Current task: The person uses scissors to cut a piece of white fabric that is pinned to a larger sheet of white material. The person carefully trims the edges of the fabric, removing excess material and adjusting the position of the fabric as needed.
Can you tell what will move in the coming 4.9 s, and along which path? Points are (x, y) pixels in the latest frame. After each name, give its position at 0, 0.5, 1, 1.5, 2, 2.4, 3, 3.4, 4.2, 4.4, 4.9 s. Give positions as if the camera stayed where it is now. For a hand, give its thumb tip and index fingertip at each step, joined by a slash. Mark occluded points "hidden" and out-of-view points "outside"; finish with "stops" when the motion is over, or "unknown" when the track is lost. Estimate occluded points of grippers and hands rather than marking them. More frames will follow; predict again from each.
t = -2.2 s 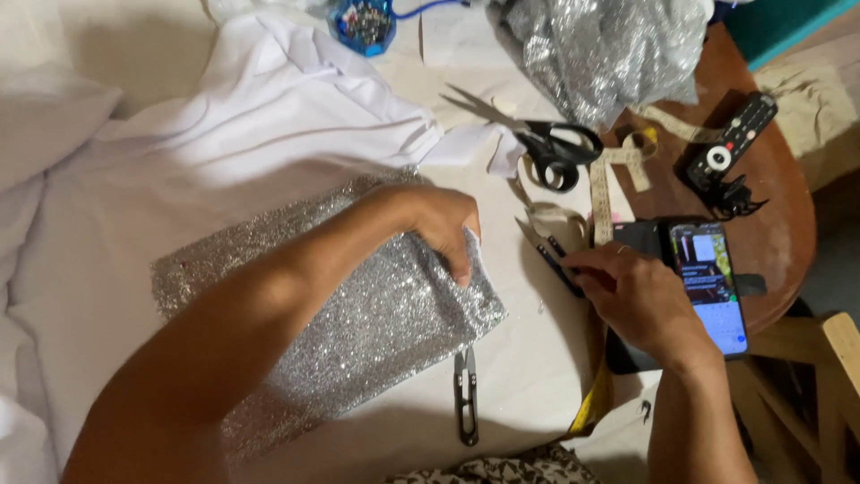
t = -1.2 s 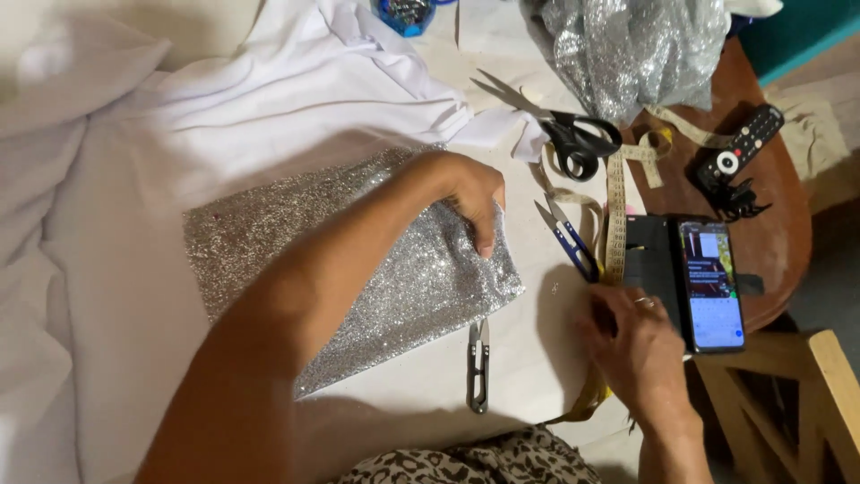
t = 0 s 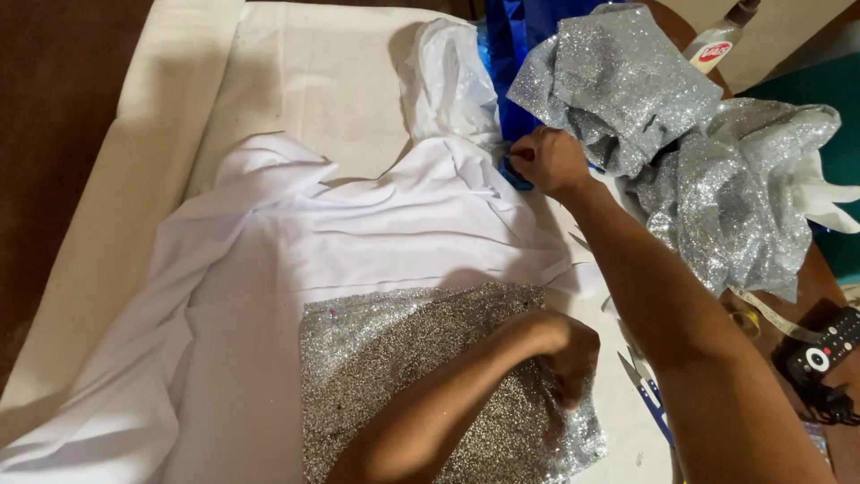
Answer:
pink-headed sewing pin: hidden hidden (558, 155) (616, 439) (600, 427) (598, 424) (591, 421) (589, 426) (590, 429) (587, 428) (584, 425)
left hand: (548, 373)/(559, 357) (553, 374)/(562, 367) (558, 374)/(573, 367) (567, 393)/(578, 379) (579, 409)/(585, 366) (577, 407)/(584, 362) (573, 404)/(584, 363) (566, 404)/(582, 371) (582, 407)/(586, 377) (581, 395)/(577, 392) (577, 393)/(580, 383)
right hand: (512, 160)/(511, 153) (517, 161)/(522, 158) (566, 143)/(566, 142) (652, 439)/(650, 432) (602, 446)/(601, 438) (594, 444)/(594, 434) (582, 441)/(586, 428) (584, 431)/(593, 432) (586, 445)/(604, 453) (584, 445)/(598, 452) (578, 436)/(590, 440)

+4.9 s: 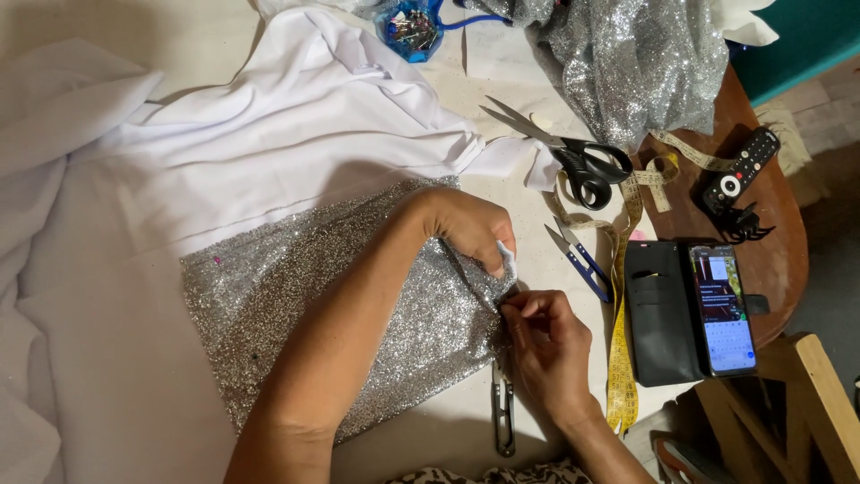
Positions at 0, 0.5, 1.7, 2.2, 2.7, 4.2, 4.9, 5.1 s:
silver sequin fabric piece with white lining: (343, 298) (340, 296) (363, 357) (340, 356) (338, 349) stops
large black-handled scissors: (566, 148) (566, 148) (653, 200) (550, 290) (533, 285) (510, 288) stops
pink-headed sewing pin: (504, 307) (505, 303) (459, 284) stops
left hand: (501, 276)/(508, 264) (503, 268)/(502, 269) (472, 310)/(462, 249) (441, 318)/(450, 291) (439, 308)/(435, 286) (432, 298)/(434, 222) stops
right hand: (507, 316)/(518, 317) (514, 319)/(536, 312) (636, 240)/(644, 224) (565, 350)/(560, 295) (552, 341)/(542, 278) (519, 337)/(531, 287) (573, 324)/(532, 291) (510, 349)/(537, 318)

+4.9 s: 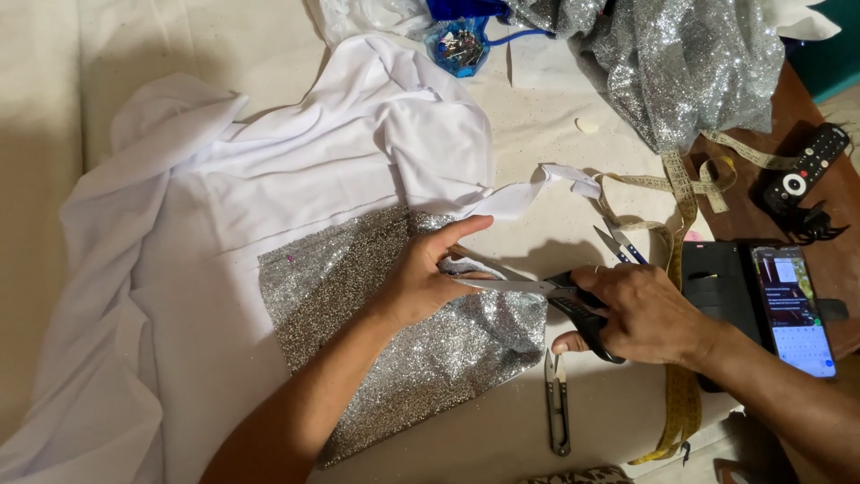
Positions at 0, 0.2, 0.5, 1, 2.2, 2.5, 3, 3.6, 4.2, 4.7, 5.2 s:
silver sequin fabric piece with white lining: (400, 339) (400, 338) (398, 338) (397, 340) (394, 338) (389, 337) (390, 336) (389, 336) (392, 337) (395, 333) (401, 310)
large black-handled scissors: (556, 288) (557, 286) (553, 287) (543, 286) (535, 281) (540, 280) (539, 277) (530, 279) (526, 277) (513, 275) (514, 275)
left hand: (489, 287)/(489, 224) (488, 289)/(489, 224) (487, 292)/(489, 227) (487, 294)/(491, 228) (489, 290)/(487, 228) (469, 295)/(470, 262) (467, 288)/(465, 272) (468, 283)/(469, 264) (469, 287)/(469, 269) (475, 292)/(475, 276) (465, 281)/(471, 265)
right hand: (627, 323)/(582, 292) (563, 346)/(589, 316) (572, 333)/(585, 312) (550, 350)/(576, 309) (541, 337)/(569, 305) (559, 339)/(581, 304) (581, 318)/(568, 291) (533, 333)/(563, 307) (524, 338)/(555, 305) (510, 333)/(537, 288) (514, 319)/(532, 289)

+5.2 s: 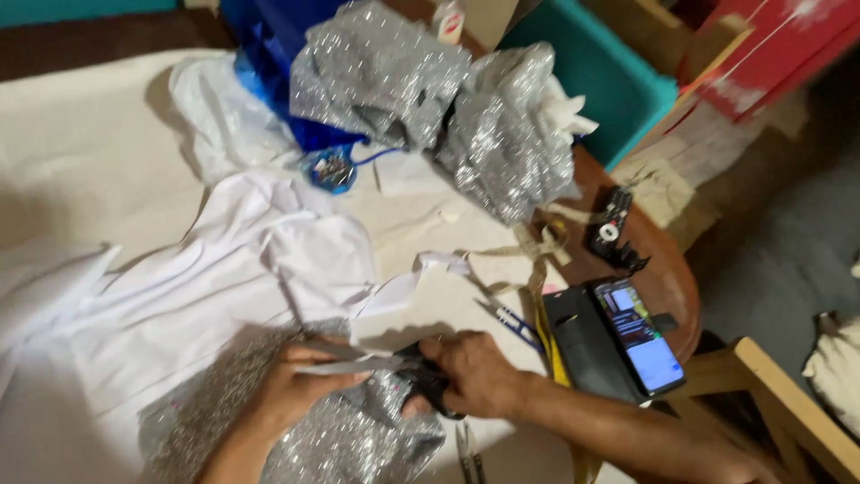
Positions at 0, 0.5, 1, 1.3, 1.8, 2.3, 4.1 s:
silver sequin fabric piece with white lining: (302, 428) (305, 419) (301, 420) (300, 422) (302, 427) (321, 437) outside
large black-handled scissors: (403, 363) (442, 301) (453, 275) (456, 275) (448, 275) stops
left hand: (362, 380)/(366, 363) (363, 377)/(366, 371) (368, 375)/(369, 370) (367, 375)/(368, 367) (367, 377)/(370, 376) (424, 342)/(426, 327) outside
right hand: (408, 406)/(423, 372) (444, 345)/(463, 315) (479, 318)/(487, 282) (473, 316)/(481, 275) (445, 342)/(439, 303) (418, 400)/(421, 390) outside

